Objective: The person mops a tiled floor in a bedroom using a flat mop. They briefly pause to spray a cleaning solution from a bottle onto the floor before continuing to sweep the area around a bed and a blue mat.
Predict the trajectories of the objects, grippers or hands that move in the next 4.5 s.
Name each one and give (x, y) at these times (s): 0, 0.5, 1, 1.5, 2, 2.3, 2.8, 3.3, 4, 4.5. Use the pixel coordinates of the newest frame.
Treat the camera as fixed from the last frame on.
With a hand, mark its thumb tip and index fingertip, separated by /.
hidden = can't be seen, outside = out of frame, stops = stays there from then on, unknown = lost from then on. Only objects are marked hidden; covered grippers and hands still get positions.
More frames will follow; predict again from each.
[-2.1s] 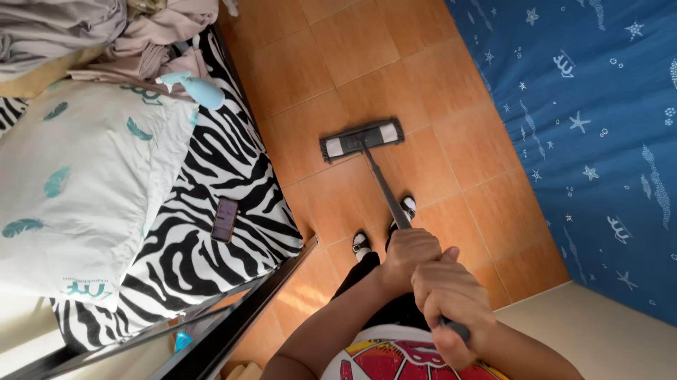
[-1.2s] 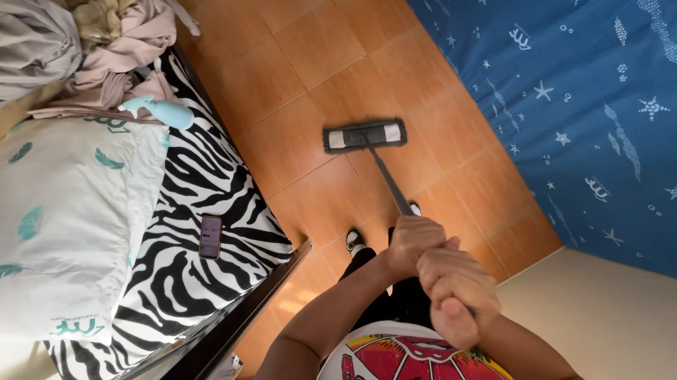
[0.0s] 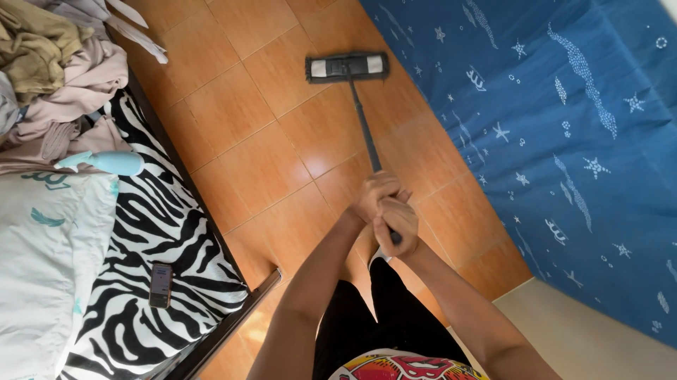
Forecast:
grey flat mop: (348, 69) (374, 84) outside outside outside outside outside outside (267, 21) (255, 49)
left hand: (410, 190)/(390, 199) (454, 230)/(439, 220) (448, 95)/(446, 85) (431, 29)/(418, 30) (389, 16)/(386, 14) outside/(398, 18) (370, 11)/(365, 24) outside/(359, 9) (403, 48)/(399, 66) (387, 70)/(382, 72)
right hand: (380, 217)/(383, 224) (433, 247)/(452, 260) (450, 67)/(443, 90) outside/(423, 7) outside/(377, 9) outside (349, 20)/(360, 28) outside (437, 4)/(426, 51) (398, 61)/(405, 82)

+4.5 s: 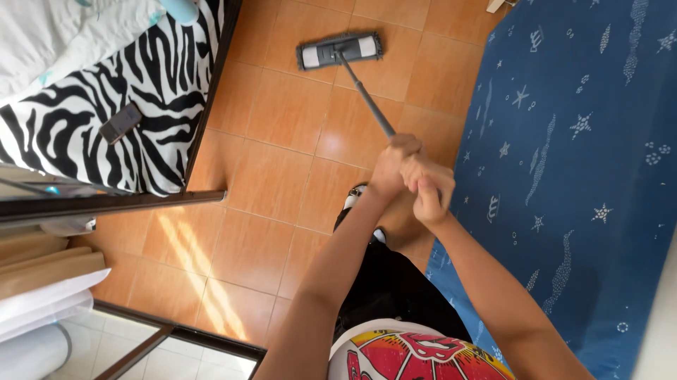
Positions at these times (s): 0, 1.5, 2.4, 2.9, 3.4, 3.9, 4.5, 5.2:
grey flat mop: (340, 52) (235, 180) (193, 202) (187, 289) (169, 288) (186, 219) (174, 217) (223, 180)
left hand: (424, 159)/(419, 157) (358, 244)/(351, 244) (311, 265)/(302, 270) (310, 347)/(303, 360) (296, 344)/(286, 361) (280, 287)/(269, 300) (259, 313)/(236, 322) (227, 295)/(212, 296)
right hand: (422, 175)/(418, 190) (331, 279)/(346, 289) (277, 313)/(286, 321) outside outside (219, 345)/(240, 357) (160, 368)/outside (160, 325)/(166, 341)

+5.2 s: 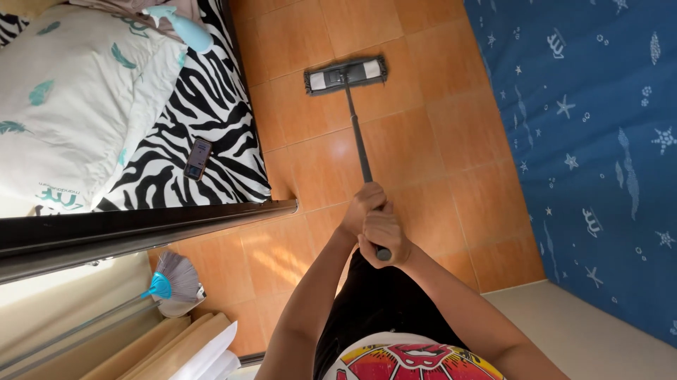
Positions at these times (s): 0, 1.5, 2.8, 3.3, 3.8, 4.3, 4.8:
grey flat mop: (345, 76) outside outside outside outside outside (441, 26)
light blue spray bottle: (186, 30) (186, 30) (192, 23) (189, 13) outside outside (421, 144)
left hand: (389, 202)/(379, 208) (366, 49)/(350, 60) outside outside outside outside outside/(410, 7)
right hand: (361, 232)/(374, 241) (321, 68)/(335, 73) (200, 31)/(192, 15) (188, 2)/(189, 2) outside outside (464, 141)/(485, 150)

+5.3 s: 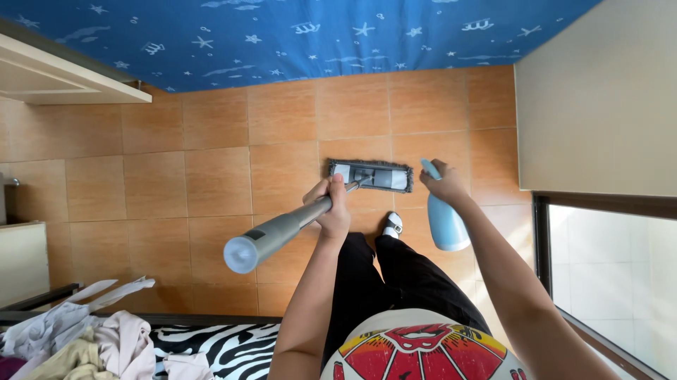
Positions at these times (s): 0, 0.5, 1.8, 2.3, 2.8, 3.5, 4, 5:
grey flat mop: (369, 176) (377, 172) (412, 173) (434, 178) (453, 160) (420, 173) (383, 205) (320, 223)
light blue spray bottle: (444, 214) (426, 219) (434, 230) (451, 230) (432, 236) (381, 246) (335, 264) (318, 276)
left hand: (336, 174)/(335, 199) (350, 169)/(347, 194) (415, 169)/(398, 190) (426, 149)/(405, 175) (448, 124)/(424, 147) (446, 165)/(415, 170) (407, 189)/(375, 188) (337, 251)/(313, 236)
right hand: (421, 175)/(424, 172) (404, 181)/(412, 181) (437, 184)/(440, 193) (468, 186)/(469, 198) (461, 194)/(456, 209) (426, 223)/(420, 232) (377, 239)/(370, 249) (367, 269)/(359, 274)

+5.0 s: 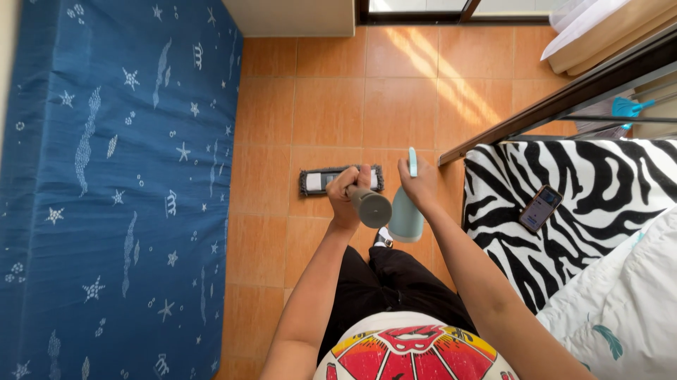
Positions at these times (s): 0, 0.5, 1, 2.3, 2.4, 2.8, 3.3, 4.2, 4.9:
grey flat mop: (338, 180) (345, 180) (353, 188) (265, 323) (266, 331) outside outside outside outside
light blue spray bottle: (407, 208) (413, 227) (410, 242) (350, 332) (354, 344) (388, 375) outside outside outside
left hand: (366, 165)/(351, 190) (366, 159)/(355, 183) (337, 173)/(340, 187) (234, 311)/(239, 327) (239, 324)/(240, 341) (295, 363)/(295, 376) outside outside outside
right hand: (403, 159)/(409, 169) (411, 178)/(416, 188) (404, 194)/(408, 209) (345, 284)/(353, 289) (351, 295)/(359, 301) (387, 335)/(394, 333) outside outside outside

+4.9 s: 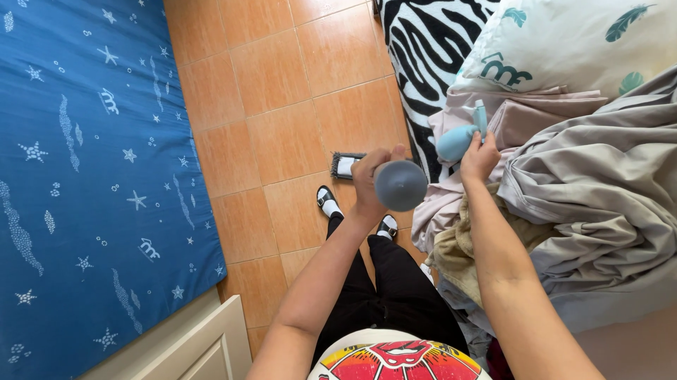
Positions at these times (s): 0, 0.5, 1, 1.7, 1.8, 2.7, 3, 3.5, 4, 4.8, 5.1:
grey flat mop: (362, 167) (361, 162) (368, 155) (367, 152) (366, 154) (367, 155) (354, 185) (245, 111) outside outside outside
light blue spray bottle: (460, 139) (460, 140) (452, 138) (470, 128) (467, 128) (463, 129) (474, 124) stops
left hand: (402, 148)/(391, 171) (399, 143)/(388, 168) (400, 141)/(383, 169) (409, 142)/(392, 167) (407, 141)/(393, 167) (421, 132)/(405, 152) (422, 155)/(419, 153) (363, 106)/(339, 116) (303, 53)/(288, 76) (219, 13)/(217, 47) (243, 10)/(239, 31)
right hand: (478, 131)/(479, 133) (473, 132)/(477, 132) (468, 138)/(472, 142) (489, 126)/(493, 127) (484, 125)/(491, 126) (494, 119)/(526, 118) (447, 237)/(420, 120) (304, 187)/(321, 152) (232, 82)/(255, 88) (129, 35)/(160, 42) (197, 35)/(205, 33)

